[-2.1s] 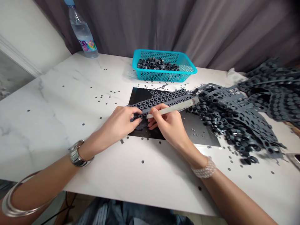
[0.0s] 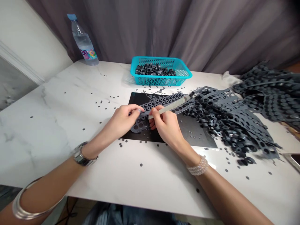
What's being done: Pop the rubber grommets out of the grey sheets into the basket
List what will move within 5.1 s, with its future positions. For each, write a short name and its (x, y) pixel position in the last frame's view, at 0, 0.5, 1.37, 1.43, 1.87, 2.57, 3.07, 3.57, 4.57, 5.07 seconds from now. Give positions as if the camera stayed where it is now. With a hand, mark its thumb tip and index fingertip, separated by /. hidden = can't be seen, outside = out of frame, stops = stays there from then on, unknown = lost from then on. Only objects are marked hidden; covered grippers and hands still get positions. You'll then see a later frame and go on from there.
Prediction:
long pale craft knife: (169, 107) (162, 106) (183, 102) (183, 102) (183, 102) (183, 102) (174, 106) (168, 107) (181, 101) (176, 103)
black rubber grommet: hidden (144, 117) (136, 106) (136, 106) (137, 106) hidden hidden hidden hidden hidden
black rubber grommet: hidden hidden hidden hidden hidden hidden (149, 115) (149, 113) (137, 113) hidden
left hand: (141, 112)/(146, 112) (143, 117)/(146, 120) (135, 106)/(136, 105) (135, 106)/(136, 105) (134, 108)/(138, 104) (154, 59)/(151, 60) (148, 117)/(150, 116) (146, 110)/(148, 112) (141, 105)/(141, 106) (153, 114)/(154, 114)
right hand: (152, 108)/(149, 116) (150, 110)/(148, 117) (164, 100)/(160, 108) (164, 100)/(161, 108) (164, 100)/(161, 108) (166, 100)/(162, 109) (158, 107)/(155, 115) (156, 109)/(153, 116) (164, 102)/(161, 110) (161, 104)/(159, 113)

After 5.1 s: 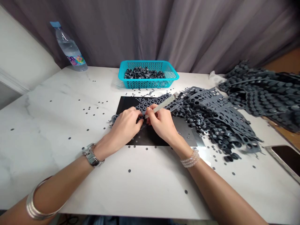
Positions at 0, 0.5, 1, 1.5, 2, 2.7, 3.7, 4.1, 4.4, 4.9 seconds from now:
long pale craft knife: (162, 105) (164, 105) (178, 100) (171, 101) (167, 103) (170, 102) (178, 99) (177, 99) (171, 102) (167, 104)
grey perforated rubber strip: (148, 110) (147, 112) (148, 109) (149, 112) (149, 112) (147, 113) (150, 108) (148, 112) (144, 117) (144, 114)
black rubber grommet: (142, 117) (128, 104) (129, 105) (128, 109) hidden hidden hidden hidden hidden hidden
black rubber grommet: hidden hidden hidden hidden (146, 115) (130, 101) hidden hidden hidden hidden
left hand: (142, 118)/(143, 117) (131, 105)/(131, 106) (127, 104)/(130, 105) (129, 108)/(131, 107) (145, 116)/(146, 115) (130, 101)/(130, 101) (136, 36)/(132, 49) (122, 147)/(126, 133) (106, 150)/(112, 147) (146, 118)/(148, 118)
right hand: (148, 107)/(146, 116) (149, 107)/(147, 115) (160, 100)/(158, 105) (157, 102)/(154, 109) (153, 105)/(151, 113) (156, 102)/(154, 109) (163, 98)/(159, 106) (163, 99)/(159, 106) (157, 101)/(154, 109) (154, 105)/(152, 113)

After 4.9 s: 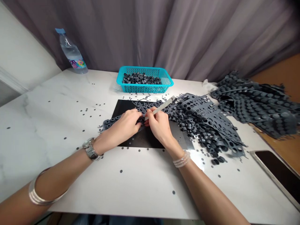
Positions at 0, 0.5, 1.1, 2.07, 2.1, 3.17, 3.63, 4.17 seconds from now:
long pale craft knife: (160, 108) (159, 108) (168, 105) (165, 105) (165, 105) (162, 106) (172, 103) (167, 105)
black rubber grommet: (142, 119) (142, 119) (130, 107) (135, 116) (135, 116) hidden hidden hidden
left hand: (141, 120)/(143, 121) (141, 119)/(142, 120) (128, 107)/(130, 105) (142, 111)/(143, 111) (144, 112)/(145, 112) (133, 104)/(132, 105) (131, 109)/(135, 105) unknown
right hand: (148, 109)/(147, 117) (148, 109)/(146, 117) (154, 105)/(151, 112) (153, 107)/(151, 114) (152, 107)/(150, 114) (151, 108)/(149, 114) (159, 101)/(156, 108) (156, 106)/(153, 113)

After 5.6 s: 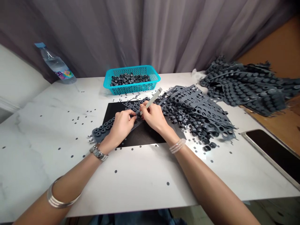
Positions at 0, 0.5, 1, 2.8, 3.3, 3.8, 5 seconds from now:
long pale craft knife: (151, 101) (147, 102) (162, 97) (164, 96) (162, 97) (152, 103) (143, 104)
grey perforated rubber strip: (130, 119) (130, 120) (131, 118) (131, 117) (129, 120) hidden (124, 122)
black rubber grommet: (137, 115) (132, 111) (127, 106) hidden hidden hidden hidden
left hand: (136, 116)/(137, 116) (132, 111)/(132, 111) (124, 108)/(125, 105) (106, 156)/(109, 142) (85, 158)/(97, 147) unknown
right hand: (141, 105)/(141, 112) (140, 107)/(138, 111) (150, 97)/(147, 104) (153, 96)/(149, 103) (149, 99)/(147, 106) (141, 105)/(140, 112) (137, 109)/(137, 115)

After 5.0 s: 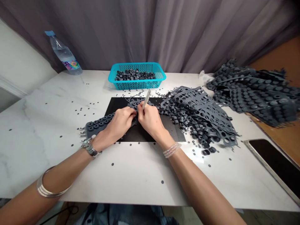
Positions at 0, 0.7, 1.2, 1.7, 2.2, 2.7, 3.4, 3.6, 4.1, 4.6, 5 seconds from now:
long pale craft knife: (146, 101) (152, 101) (146, 102) (165, 98) (178, 95) (164, 98) (157, 101) (156, 101) (160, 100) (191, 94) (172, 95)
black rubber grommet: hidden (137, 113) (136, 112) (127, 106) hidden hidden hidden hidden hidden hidden hidden
black rubber grommet: hidden hidden hidden hidden hidden (143, 111) (141, 112) (141, 112) (130, 105) hidden hidden
left hand: (133, 114)/(137, 117) (136, 115)/(137, 115) (134, 113)/(136, 117) (125, 106)/(127, 106) (137, 105)/(139, 103) (141, 112)/(144, 109) (141, 113)/(142, 113) (140, 113)/(143, 113) (131, 103)/(130, 102) (145, 107)/(148, 102) (143, 110)/(147, 106)
right hand: (139, 105)/(138, 111) (141, 104)/(140, 112) (139, 106)/(138, 112) (150, 97)/(147, 104) (165, 89)/(159, 96) (153, 97)/(151, 104) (146, 103)/(145, 110) (145, 103)/(144, 110) (148, 100)/(146, 107) (174, 87)/(167, 93) (159, 95)/(156, 101)

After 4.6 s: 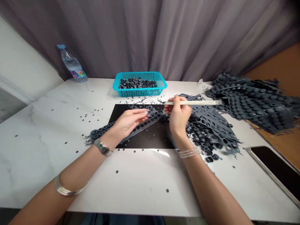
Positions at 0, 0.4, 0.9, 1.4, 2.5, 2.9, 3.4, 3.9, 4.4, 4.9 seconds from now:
long pale craft knife: (193, 103) (175, 103) (165, 106) (163, 106) (181, 102) (177, 102) (171, 103) (167, 105) (163, 104) (182, 101)
black rubber grommet: hidden (148, 116) (149, 117) (149, 117) (141, 109) (141, 109) hidden hidden hidden hidden
black rubber grommet: hidden hidden hidden hidden hidden hidden hidden (153, 115) (148, 110) (142, 109)
left hand: (149, 114)/(152, 110) (147, 116)/(151, 113) (148, 117)/(150, 117) (148, 117)/(149, 118) (139, 108)/(141, 108) (137, 108)/(139, 106) (148, 110)/(151, 108) (152, 115)/(152, 115) (148, 110)/(149, 111) (140, 107)/(143, 108)
right hand: (177, 96)/(170, 101) (162, 103)/(159, 109) (153, 108)/(152, 115) (153, 109)/(151, 115) (167, 99)/(162, 105) (163, 103)/(160, 108) (160, 104)/(157, 110) (157, 107)/(155, 112) (156, 108)/(153, 112) (168, 99)/(163, 105)

